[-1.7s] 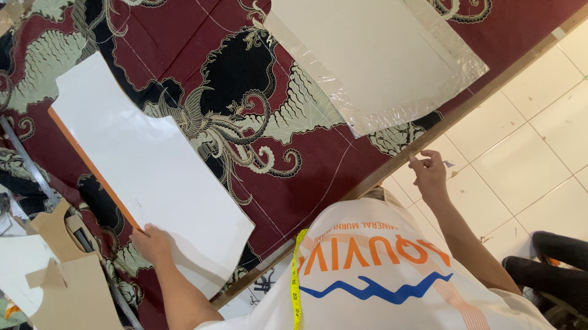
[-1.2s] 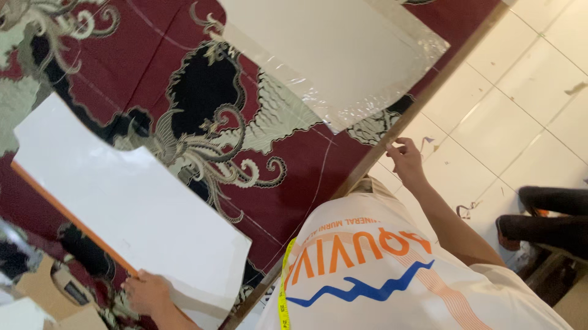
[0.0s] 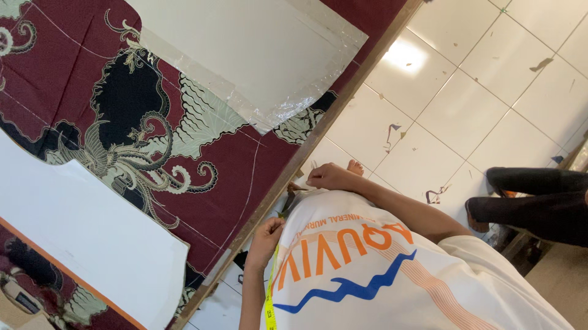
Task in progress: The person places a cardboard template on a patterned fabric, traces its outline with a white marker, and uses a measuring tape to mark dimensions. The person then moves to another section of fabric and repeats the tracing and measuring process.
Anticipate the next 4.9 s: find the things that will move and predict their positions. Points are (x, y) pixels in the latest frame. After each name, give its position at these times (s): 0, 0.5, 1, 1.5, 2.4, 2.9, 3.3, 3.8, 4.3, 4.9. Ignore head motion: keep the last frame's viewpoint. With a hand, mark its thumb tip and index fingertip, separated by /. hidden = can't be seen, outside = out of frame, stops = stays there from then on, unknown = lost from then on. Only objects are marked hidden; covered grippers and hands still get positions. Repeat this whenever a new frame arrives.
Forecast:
white tailor's chalk: (313, 165) (386, 144) (436, 79) hidden hidden hidden hidden (377, 64) (364, 52) (358, 61)
yellow measuring tape: (270, 289) (368, 218) (372, 163) (385, 147) (397, 150) (392, 150) (391, 150) (392, 146) (393, 149) (395, 150)
left hand: (285, 224)/(289, 224) (376, 162)/(379, 154) (378, 128)/(379, 122) (363, 75)/(365, 74) (364, 79)/(358, 68) stops
right hand: (310, 182)/(312, 184) (373, 133)/(367, 136) (433, 60)/(427, 56) (380, 98)/(377, 105) (368, 80)/(370, 84) (367, 80)/(371, 83) (366, 81)/(369, 84) (377, 66)/(382, 74) (367, 52)/(364, 49) (362, 64)/(355, 59)

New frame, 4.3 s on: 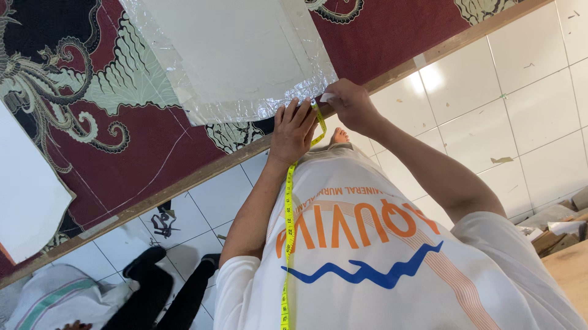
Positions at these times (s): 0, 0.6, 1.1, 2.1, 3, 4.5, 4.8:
white tailor's chalk: (327, 97) (320, 102) (316, 101) (356, 91) (350, 85) stops
yellow measuring tape: (289, 215) (291, 217) (292, 218) (292, 217) (291, 216) (302, 220) (311, 215)
right hand: (330, 98)/(328, 94) (323, 106)/(317, 98) (324, 106)/(316, 99) (357, 94)/(351, 85) (338, 86)/(341, 79) stops

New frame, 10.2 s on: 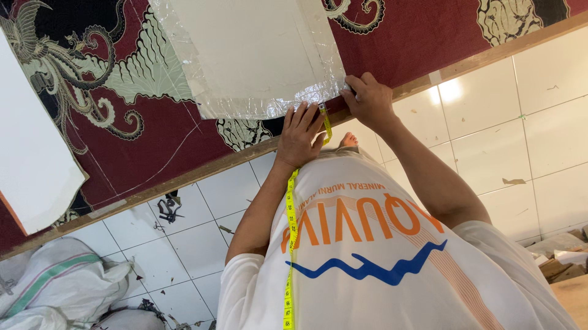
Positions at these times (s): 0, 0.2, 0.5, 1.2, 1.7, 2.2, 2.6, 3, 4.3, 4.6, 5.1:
white tailor's chalk: (356, 94) (356, 95) (356, 96) (355, 95) (358, 94) (358, 89) (330, 102) (328, 105) (328, 105) (371, 104) (378, 109)
right hand: (342, 91)/(347, 81) (342, 92)/(347, 84) (342, 93)/(347, 84) (341, 92)/(347, 83) (343, 91)/(349, 82) (356, 90)/(355, 83) (335, 103)/(331, 98) (336, 105)/(330, 103) (336, 111)/(333, 104) (378, 105)/(369, 99) (376, 111)/(374, 105)

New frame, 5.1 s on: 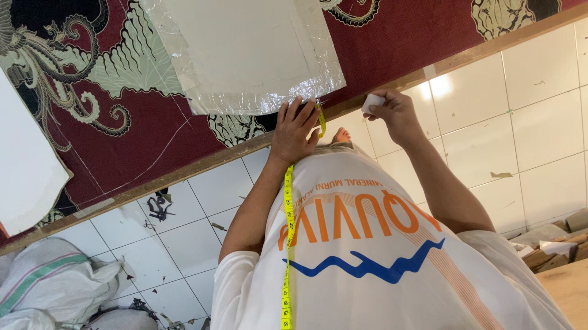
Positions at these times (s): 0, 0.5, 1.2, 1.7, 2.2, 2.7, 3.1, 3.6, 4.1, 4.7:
white tailor's chalk: (373, 104) (366, 109) (378, 118) (389, 84) (348, 66) hidden hidden hidden hidden hidden
yellow measuring tape: (289, 215) (288, 216) (295, 216) (230, 211) stops
left hand: (316, 132)/(318, 110) (315, 131)/(318, 109) (303, 138)/(303, 134) (277, 146)/(274, 144) (225, 120)/(216, 113) (226, 115)/(211, 105) (226, 114)/(212, 105) (228, 115)/(213, 107) (225, 117)/(211, 107) (207, 120)/(202, 111)
right hand: (371, 106)/(369, 99) (364, 111)/(361, 102) (378, 117)/(379, 115) (384, 83)/(385, 78) (339, 68)/(341, 58) (334, 73)/(337, 53) (334, 73)/(335, 52) (336, 72)/(333, 52) (340, 69)/(340, 48) (344, 68)/(346, 48)

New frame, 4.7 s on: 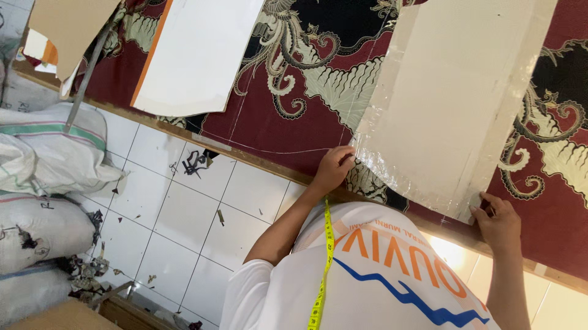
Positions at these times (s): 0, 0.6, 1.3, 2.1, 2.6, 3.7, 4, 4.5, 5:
beige cardboard template with taped edges: (452, 101) (452, 101) (452, 101) (452, 101) (452, 101) (452, 101) (458, 63) (455, 60) (453, 61)
white tailor's chalk: hidden hidden hidden (424, 174) (408, 155) (400, 24) (403, 7) (405, 23) (401, 18)
left hand: (352, 158)/(352, 150) (346, 154)/(349, 149) (346, 152)/(349, 147) (352, 50)/(356, 32) (301, 9)/outside (382, 64)/(391, 40) (382, 66)/(391, 41) (378, 31)/(393, 17) (380, 22)/(405, 8)
right hand: (472, 207)/(484, 196) (470, 207)/(482, 195) (498, 206)/(510, 202) (414, 169)/(420, 165) (400, 157)/(407, 149) (398, 28)/(406, 20) (402, 10)/(410, 1) (404, 24)/(414, 15) (399, 22)/(406, 9)

